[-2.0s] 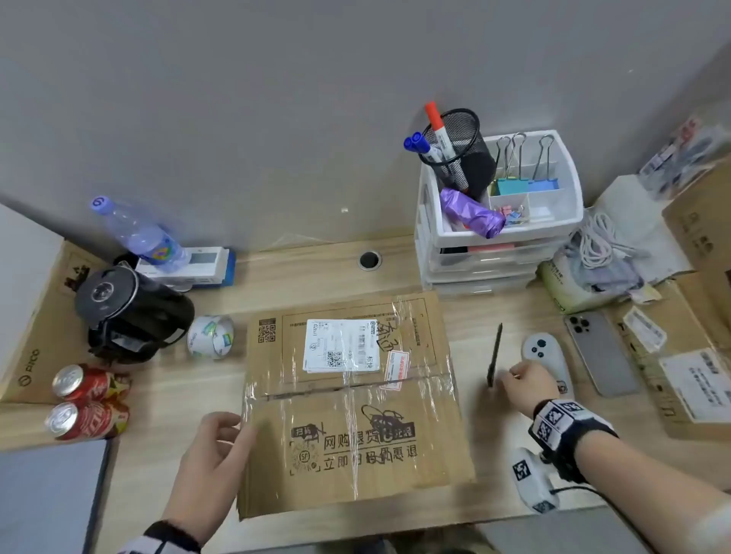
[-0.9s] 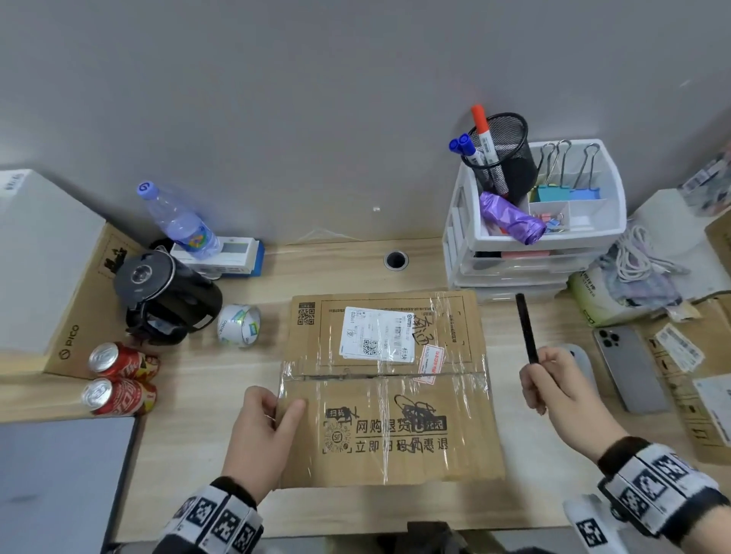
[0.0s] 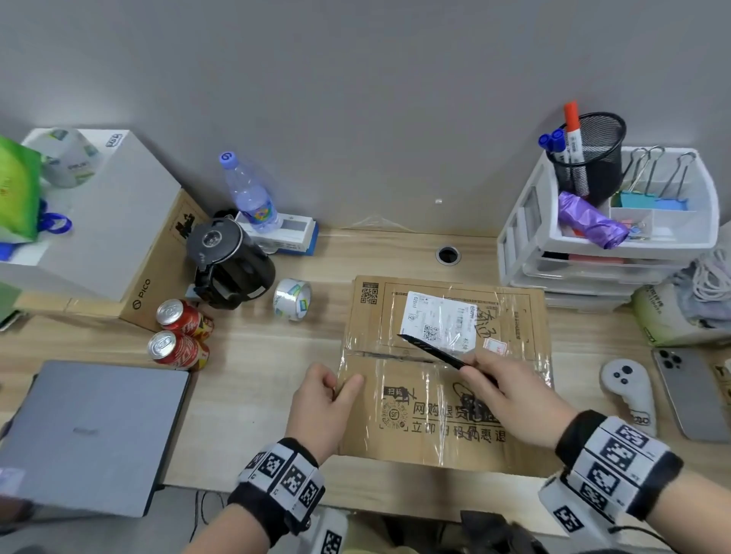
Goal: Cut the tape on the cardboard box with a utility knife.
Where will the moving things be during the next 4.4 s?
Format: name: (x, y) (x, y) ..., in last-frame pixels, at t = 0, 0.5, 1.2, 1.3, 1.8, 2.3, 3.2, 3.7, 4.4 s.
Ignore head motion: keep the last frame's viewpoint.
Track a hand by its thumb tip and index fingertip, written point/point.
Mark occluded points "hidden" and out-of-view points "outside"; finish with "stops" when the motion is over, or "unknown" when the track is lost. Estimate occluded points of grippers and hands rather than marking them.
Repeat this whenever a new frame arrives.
black utility knife: (435, 352) (383, 352) (402, 356) (412, 356) (496, 365) (561, 369) (644, 362) (640, 370) (626, 361)
brown cardboard shipping box: (445, 372) (442, 368) (442, 370) (442, 370) (447, 371) (449, 373) (462, 377) (484, 373) (497, 371)
left hand: (358, 374)/(335, 388) (359, 374)/(329, 395) (357, 371)/(332, 394) (357, 370)/(331, 393) (356, 371)/(330, 395) (356, 370)/(331, 395) (360, 372)/(330, 392) (504, 373)/(500, 311) (491, 365)/(503, 315)
right hand: (460, 369)/(460, 384) (409, 355)/(400, 354) (433, 358)/(435, 364) (444, 360)/(449, 368) (524, 367)/(517, 372) (597, 374)/(606, 387) (698, 382)/(680, 396) (667, 403)/(654, 415) (649, 391)/(638, 399)

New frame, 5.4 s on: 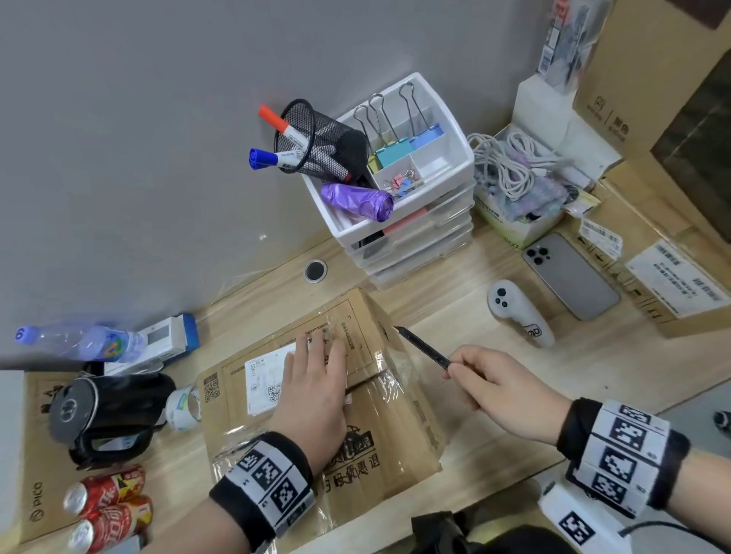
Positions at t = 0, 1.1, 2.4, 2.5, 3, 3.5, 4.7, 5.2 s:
black utility knife: (425, 348) (426, 368) (433, 318) (417, 307) (398, 302) (376, 323) (397, 310) (376, 324)
brown cardboard shipping box: (320, 411) (323, 412) (328, 435) (323, 437) (313, 444) (289, 463) (265, 454) (276, 459)
left hand: (330, 397)/(341, 337) (336, 394)/(337, 353) (335, 390)/(325, 346) (328, 392)/(320, 352) (303, 388)/(294, 349) (285, 416)/(224, 380) outside/(298, 430) outside/(304, 434)
right hand: (450, 365)/(447, 384) (452, 376)/(466, 394) (406, 386)/(425, 362) (391, 374)/(408, 353) (382, 365)/(397, 342) (360, 388)/(392, 362) (364, 363)/(397, 351) (372, 370)/(368, 365)

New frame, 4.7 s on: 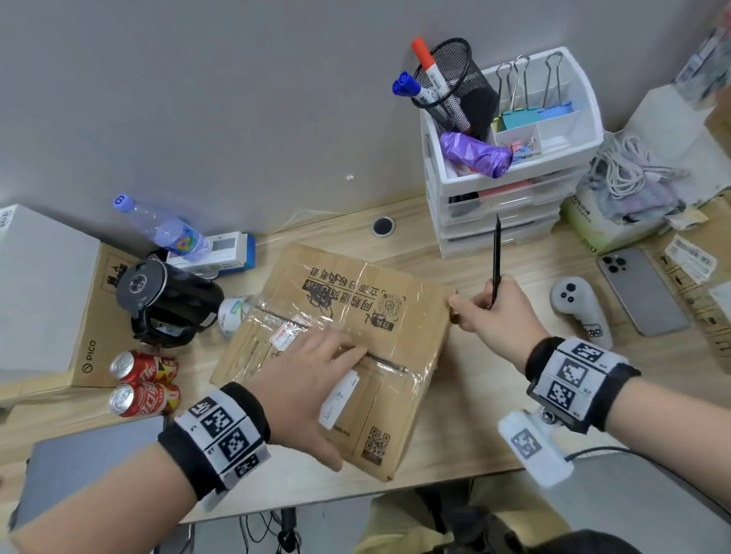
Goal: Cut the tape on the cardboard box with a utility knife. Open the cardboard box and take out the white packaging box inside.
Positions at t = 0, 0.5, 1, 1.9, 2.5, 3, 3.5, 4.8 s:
black utility knife: (496, 258) (474, 268) (472, 321) (480, 308) (489, 326) (503, 349) (539, 317) (540, 339)
brown cardboard shipping box: (337, 354) (341, 364) (351, 360) (360, 366) (359, 367) (359, 363) (364, 362) (357, 374)
left hand: (346, 463)/(365, 346) (402, 465)/(366, 354) (409, 381)/(371, 358) (392, 338)/(374, 291) (392, 338)/(374, 303) (391, 332)/(374, 303) (390, 328)/(373, 302) (387, 317)/(375, 285)
right hand: (448, 300)/(481, 298) (448, 312)/(449, 304) (481, 341)/(485, 365) (471, 334)/(480, 359) (483, 348)/(496, 376) (506, 375)/(518, 404) (540, 346)/(532, 353) (411, 308)/(423, 323)

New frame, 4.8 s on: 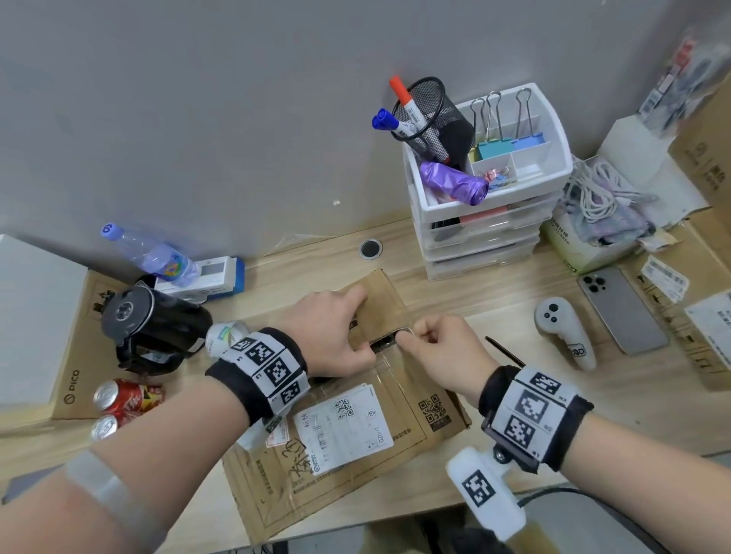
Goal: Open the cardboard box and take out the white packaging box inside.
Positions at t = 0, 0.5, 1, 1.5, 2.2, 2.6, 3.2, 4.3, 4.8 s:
brown cardboard shipping box: (343, 402) (338, 405) (317, 387) (355, 398) (360, 400) (348, 403) (339, 429) (351, 415) (356, 415)
left hand: (371, 344)/(360, 312) (355, 312)/(361, 288) (255, 267)/(248, 272) (191, 383)/(175, 380) (281, 403)/(249, 434) (302, 390)/(283, 336) (231, 275)/(225, 290) (261, 455)/(246, 489) (261, 384)/(242, 361)
right hand: (395, 334)/(408, 348) (399, 357)/(415, 360) (435, 348)/(423, 343) (532, 312)/(494, 311) (414, 355)/(421, 318) (380, 444)/(378, 396) outside (436, 351)/(449, 370) (351, 360)/(373, 363)

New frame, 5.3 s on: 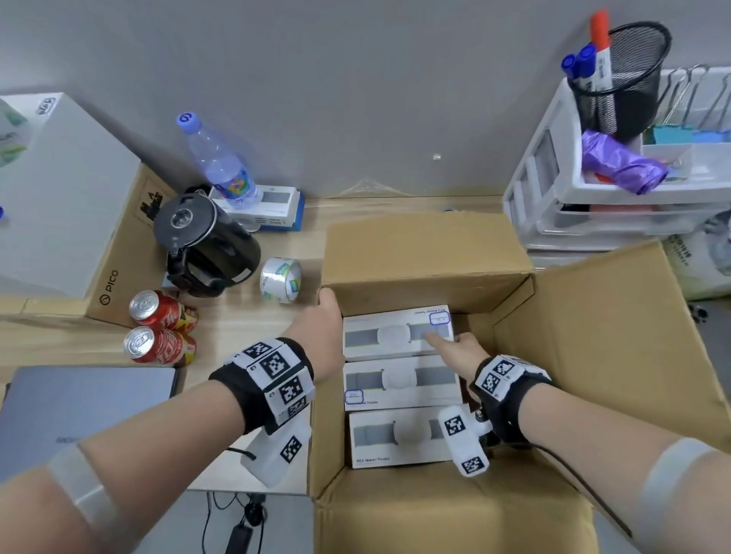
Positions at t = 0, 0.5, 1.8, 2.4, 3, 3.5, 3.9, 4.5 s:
brown cardboard shipping box: (440, 394) (442, 390) (423, 345) stops
white tracker packaging box: (396, 334) (396, 334) (413, 367) (427, 345) (416, 336) (410, 340) (390, 322) (329, 54)
white tracker packaging box: (400, 382) (410, 389) (406, 429) (442, 441) (465, 394) (445, 405) (451, 388) (351, 108)
white tracker packaging box: (402, 435) (402, 435) (411, 461) (457, 484) (461, 415) (395, 413) (359, 392) (334, 149)
left hand: (323, 339)/(332, 317) (322, 344)/(327, 321) (395, 363)/(393, 344) (437, 336)/(442, 328) (421, 314)/(407, 295) (390, 313)/(327, 287) (328, 329)/(350, 315) (280, 70)/(302, 86)
right hand: (426, 332)/(455, 343) (439, 328)/(460, 355) (417, 418)/(450, 378) (472, 438)/(469, 372) (493, 360)/(481, 307) (470, 350)/(455, 338) (459, 349)/(442, 327) (390, 17)/(380, 73)

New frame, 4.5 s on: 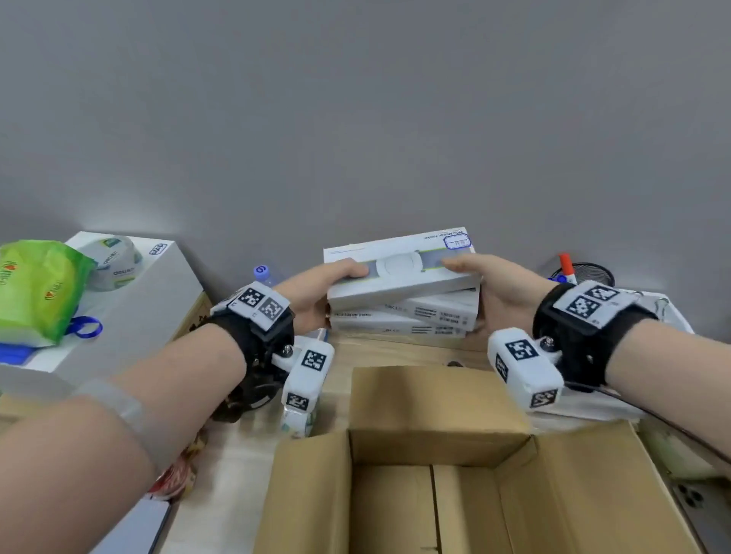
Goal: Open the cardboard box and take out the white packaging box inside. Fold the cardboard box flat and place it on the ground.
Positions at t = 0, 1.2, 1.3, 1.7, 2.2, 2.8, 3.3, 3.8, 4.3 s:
brown cardboard shipping box: (445, 485) (445, 485) (445, 485) (445, 485) (445, 485) (445, 485) (431, 540) (427, 540) (423, 534)
white tracker packaging box: (400, 266) (399, 348) (399, 349) (404, 336) stops
white tracker packaging box: (417, 306) (399, 372) (398, 373) (399, 360) (402, 355) (408, 358) stops
white tracker packaging box: (394, 324) (392, 384) (393, 383) (397, 371) (400, 363) (406, 369) stops
left hand: (367, 273)/(376, 279) (385, 337)/(366, 357) (385, 339)/(371, 357) (385, 338)/(378, 346) (380, 328)/(378, 346) (333, 390)/(315, 397) (322, 510)/(295, 506) outside/(295, 507) outside/(333, 535)
right hand: (445, 258)/(430, 279) (418, 348)/(425, 356) (420, 350)/(424, 358) (427, 348)/(431, 353) (432, 337)/(440, 336) (587, 361)/(572, 361) (688, 539)/(668, 550) outside outside/(635, 548)

